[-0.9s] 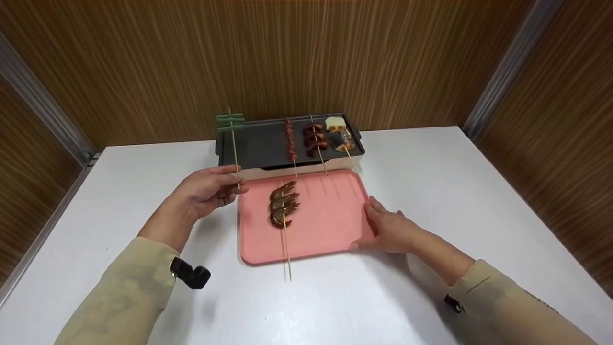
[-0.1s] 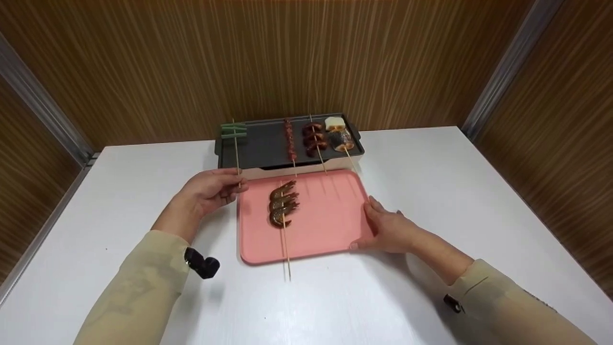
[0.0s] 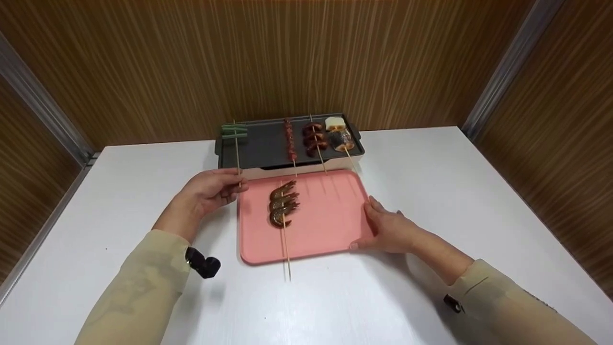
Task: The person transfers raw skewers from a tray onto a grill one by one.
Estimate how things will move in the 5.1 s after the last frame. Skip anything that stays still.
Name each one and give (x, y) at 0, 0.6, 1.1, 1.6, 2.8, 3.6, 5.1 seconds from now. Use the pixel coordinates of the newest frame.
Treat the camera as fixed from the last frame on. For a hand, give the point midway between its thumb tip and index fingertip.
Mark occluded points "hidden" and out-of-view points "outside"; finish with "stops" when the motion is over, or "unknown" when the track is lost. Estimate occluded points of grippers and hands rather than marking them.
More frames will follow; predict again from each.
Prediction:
left hand: (248, 171) (245, 172) (246, 177) (239, 196) (282, 253) (293, 253) (286, 254)

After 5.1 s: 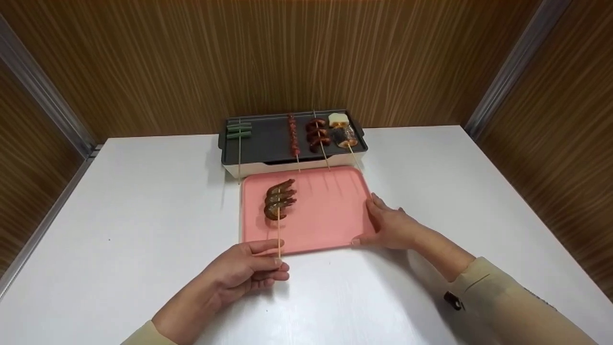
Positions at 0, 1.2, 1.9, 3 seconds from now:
shrimp skewer: (279, 204) (271, 152) (269, 125) (269, 137)
left hand: (288, 248) (282, 201) (283, 161) (281, 164)

